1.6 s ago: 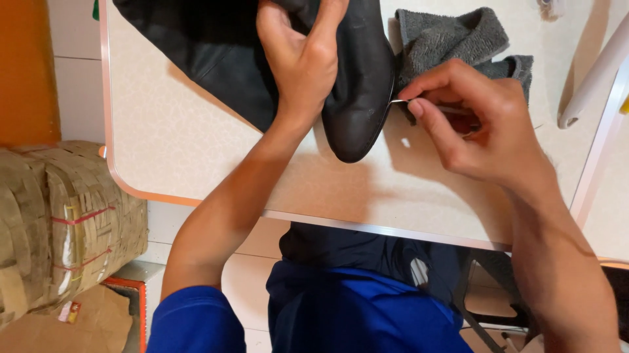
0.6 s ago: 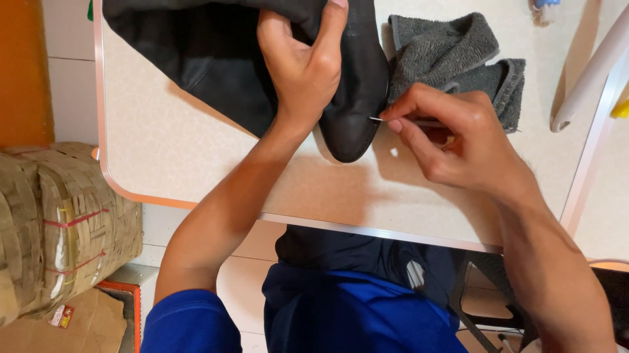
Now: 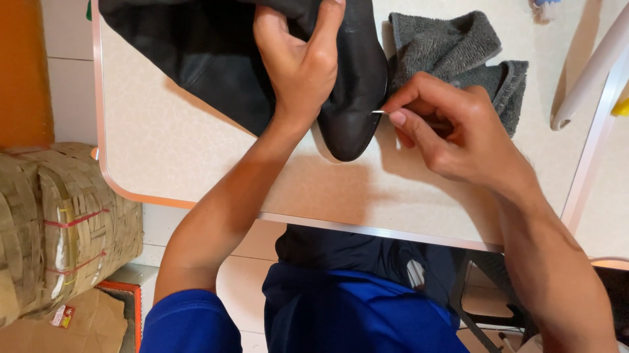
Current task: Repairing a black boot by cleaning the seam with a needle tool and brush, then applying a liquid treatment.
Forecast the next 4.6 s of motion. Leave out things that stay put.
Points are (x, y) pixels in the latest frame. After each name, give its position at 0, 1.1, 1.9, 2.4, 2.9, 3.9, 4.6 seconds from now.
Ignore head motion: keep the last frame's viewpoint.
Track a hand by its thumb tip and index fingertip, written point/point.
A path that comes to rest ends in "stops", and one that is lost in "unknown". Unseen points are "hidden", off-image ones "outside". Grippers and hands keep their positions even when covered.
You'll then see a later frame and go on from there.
tall black leather boot: (273, 45) (272, 45) (269, 31) stops
right hand: (392, 113)/(395, 123) (391, 111)/(393, 120) (396, 100)/(385, 102) (399, 100)/(381, 105) (396, 104)/(381, 113) (389, 110)/(380, 120) (395, 106)/(380, 114)

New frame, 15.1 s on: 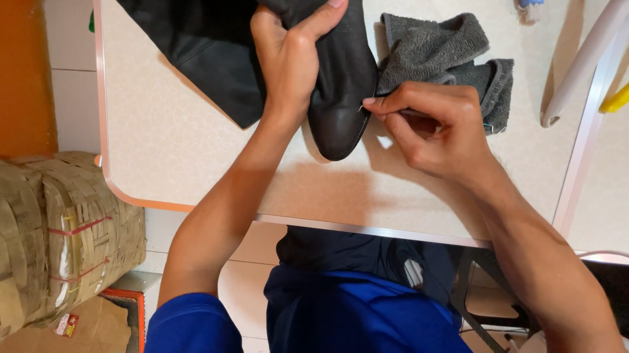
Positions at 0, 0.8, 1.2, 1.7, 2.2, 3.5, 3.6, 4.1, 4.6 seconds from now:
right hand: (391, 103)/(373, 117) (390, 102)/(380, 117) (386, 101)/(379, 119) (391, 103)/(373, 113) (390, 105)/(376, 120) (391, 104)/(372, 117) (390, 102)/(373, 116) (396, 99)/(378, 103) (378, 111)/(382, 129)

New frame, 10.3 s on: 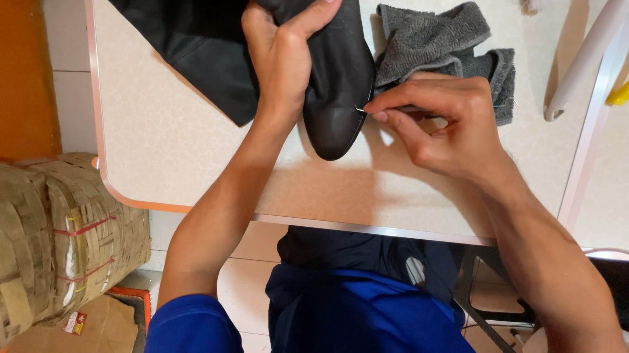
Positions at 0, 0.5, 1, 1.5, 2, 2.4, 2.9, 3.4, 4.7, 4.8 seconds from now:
thin metal hooked needle tool: (423, 110) (423, 112) (423, 112) (423, 113) (423, 113) (424, 112) (424, 112) (435, 105) (423, 116) (423, 114)
right hand: (377, 104)/(370, 112) (377, 105)/(369, 114) (376, 107)/(369, 116) (375, 108)/(368, 117) (376, 108)/(369, 116) (381, 109)/(372, 119) (371, 107)/(378, 126) (396, 101)/(376, 115) (381, 108)/(370, 124) (383, 107)/(369, 122)

